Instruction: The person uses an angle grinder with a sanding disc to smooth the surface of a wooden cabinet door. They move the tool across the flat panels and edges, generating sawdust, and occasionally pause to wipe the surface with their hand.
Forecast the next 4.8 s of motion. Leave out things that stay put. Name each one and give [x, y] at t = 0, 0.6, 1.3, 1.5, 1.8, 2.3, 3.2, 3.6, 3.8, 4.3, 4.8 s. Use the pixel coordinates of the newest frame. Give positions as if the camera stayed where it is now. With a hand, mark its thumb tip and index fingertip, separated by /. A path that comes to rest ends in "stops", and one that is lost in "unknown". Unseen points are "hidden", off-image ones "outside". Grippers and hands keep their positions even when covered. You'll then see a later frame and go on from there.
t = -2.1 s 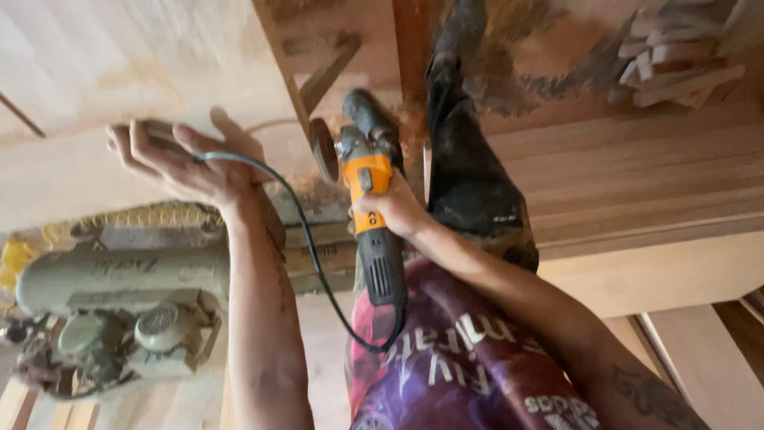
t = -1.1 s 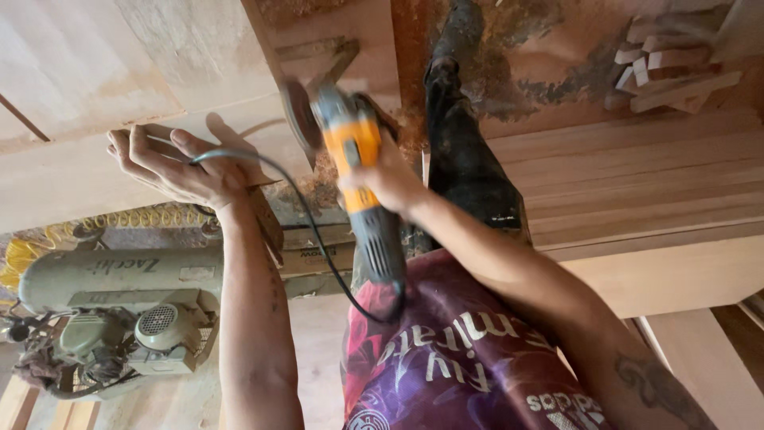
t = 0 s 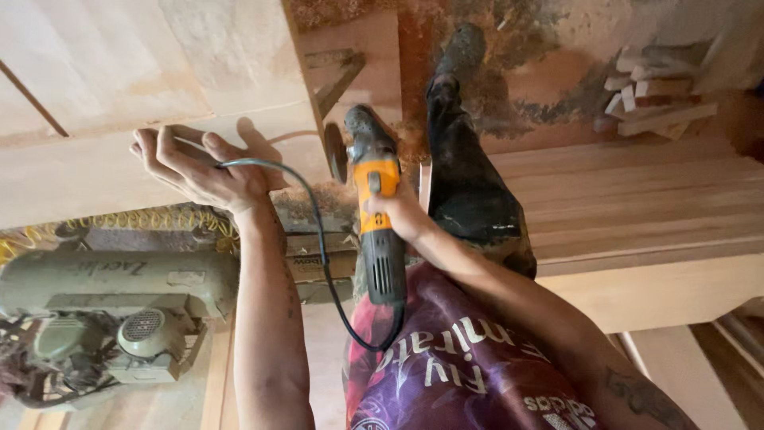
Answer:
orange angle grinder with sanding disc: [377, 197] [359, 99] outside outside outside outside outside [354, 28] [362, 53] outside outside
left hand: [207, 139]/[169, 125] [204, 134]/[164, 128] [202, 128]/[174, 127] [212, 118]/[177, 123] [217, 112]/[186, 120] [305, 258]/[307, 259] outside/[328, 3] outside/[364, 74] outside/[376, 72] outside unknown
right hand: [366, 204]/[361, 182] [344, 94]/[338, 66] outside outside outside unknown

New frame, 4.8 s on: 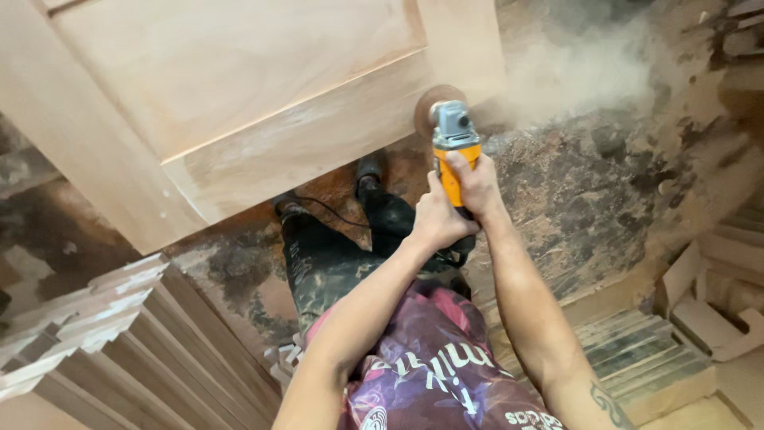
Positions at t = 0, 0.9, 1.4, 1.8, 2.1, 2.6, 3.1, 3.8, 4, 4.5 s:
orange angle grinder with sanding disc: [456, 165] [253, 241] [393, 206] [465, 166] [365, 195] [292, 230] [444, 160] [378, 164] [450, 136] [304, 192]
left hand: [479, 222]/[440, 175] [327, 265]/[285, 240] [417, 261]/[382, 213] [465, 230]/[441, 174] [394, 253]/[356, 200] [354, 264]/[314, 224] [462, 219]/[428, 165] [429, 213]/[395, 171] [467, 201]/[435, 144] [353, 242]/[306, 192]
right hand: [451, 153]/[446, 152] [240, 259]/[257, 231] [382, 200]/[385, 194] [467, 152]/[454, 152] [354, 190]/[356, 183] [269, 239]/[287, 217] [440, 144]/[433, 147] [367, 169]/[384, 153] [441, 128]/[437, 130] [286, 190]/[301, 178]

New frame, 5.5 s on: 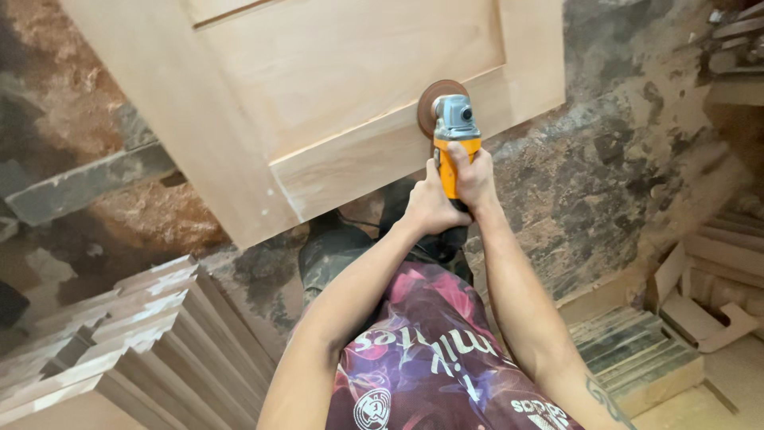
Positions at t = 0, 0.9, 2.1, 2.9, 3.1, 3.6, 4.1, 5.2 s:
orange angle grinder with sanding disc: [456, 159] [402, 163] [456, 160] [434, 192] [474, 180] [508, 150] [325, 220] [368, 219]
left hand: [472, 217]/[437, 166] [440, 215]/[398, 171] [477, 218]/[437, 164] [466, 241]/[424, 200] [500, 229]/[461, 186] [513, 205]/[487, 148] [392, 243]/[371, 218] [410, 260]/[371, 217]
right hand: [454, 145]/[445, 147] [394, 157]/[399, 149] [450, 152]/[445, 148] [424, 190]/[428, 180] [468, 173]/[467, 166] [511, 134]/[495, 136] [318, 233]/[339, 205] [354, 221]/[362, 204]

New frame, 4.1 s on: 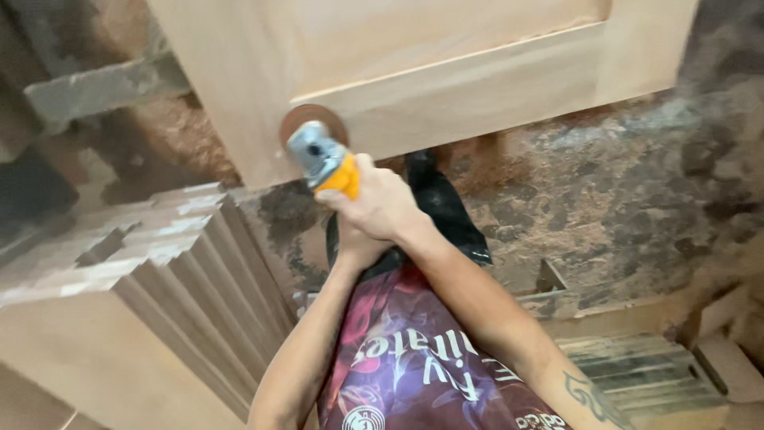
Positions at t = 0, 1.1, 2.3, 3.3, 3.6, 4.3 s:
orange angle grinder with sanding disc: [338, 179] [386, 187] [551, 172] [392, 141] [574, 127] [339, 170]
left hand: [407, 220]/[390, 187] [422, 242]/[391, 185] [550, 238]/[530, 165] [446, 211]/[433, 164] [571, 199]/[559, 117] [401, 226]/[385, 187]
right hand: [324, 192]/[356, 165] [368, 187]/[383, 169] [547, 165]/[543, 157] [381, 157]/[411, 130] [575, 108]/[567, 106] [333, 186]/[369, 157]

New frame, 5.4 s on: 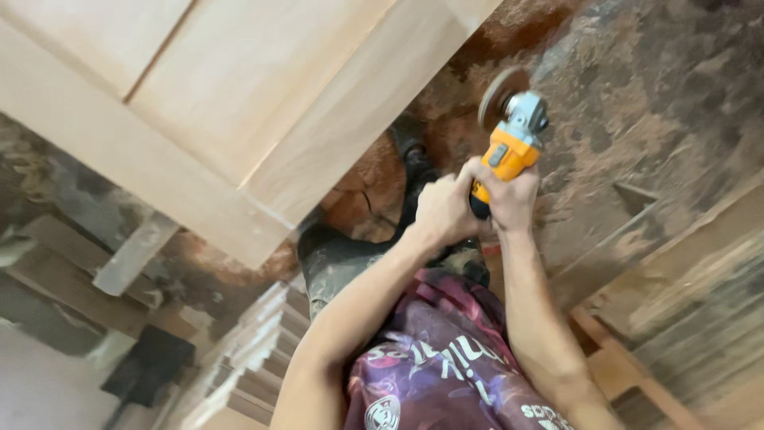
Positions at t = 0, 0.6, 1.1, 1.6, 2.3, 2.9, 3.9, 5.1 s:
orange angle grinder with sanding disc: [501, 159] [334, 298] [256, 316] [273, 290] [334, 229] [408, 152] [489, 61] [426, 125]
left hand: [495, 225]/[480, 165] [282, 303]/[280, 286] unknown
right hand: [481, 164]/[496, 146] [330, 293]/[334, 276] [247, 314]/[263, 289] [264, 285]/[276, 265] [328, 220]/[345, 204] [405, 141]/[410, 129] [494, 46]/[485, 42] [420, 110]/[427, 102]

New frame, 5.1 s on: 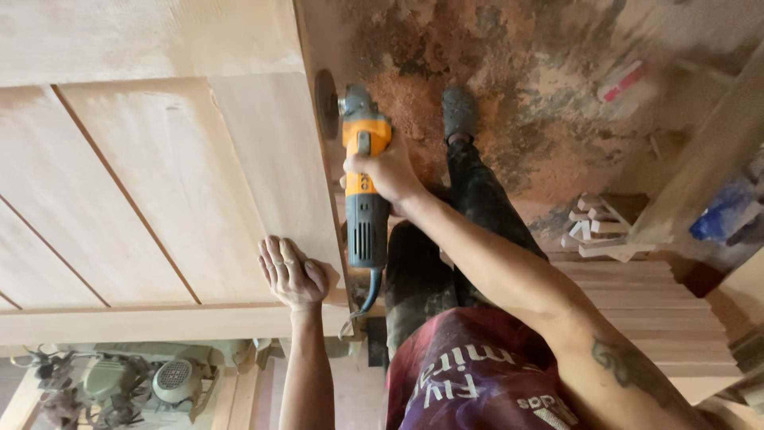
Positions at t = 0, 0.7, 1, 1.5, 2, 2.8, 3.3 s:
orange angle grinder with sanding disc: [365, 167] [349, 40] [365, 153] [362, 151] [402, 67] [382, 344] [260, 304]
left hand: [306, 261]/[281, 239] [305, 259]/[281, 238] [305, 259]/[282, 238] [304, 260]/[282, 239] [303, 259]/[277, 239] [410, 382]/[406, 354] [311, 321]/[293, 313]
right hand: [346, 167]/[350, 141] [326, 30]/[331, 11] [345, 153]/[350, 107] [348, 149]/[360, 111] [405, 47]/[377, 24] [382, 357]/[366, 321] [453, 300]/[449, 274]

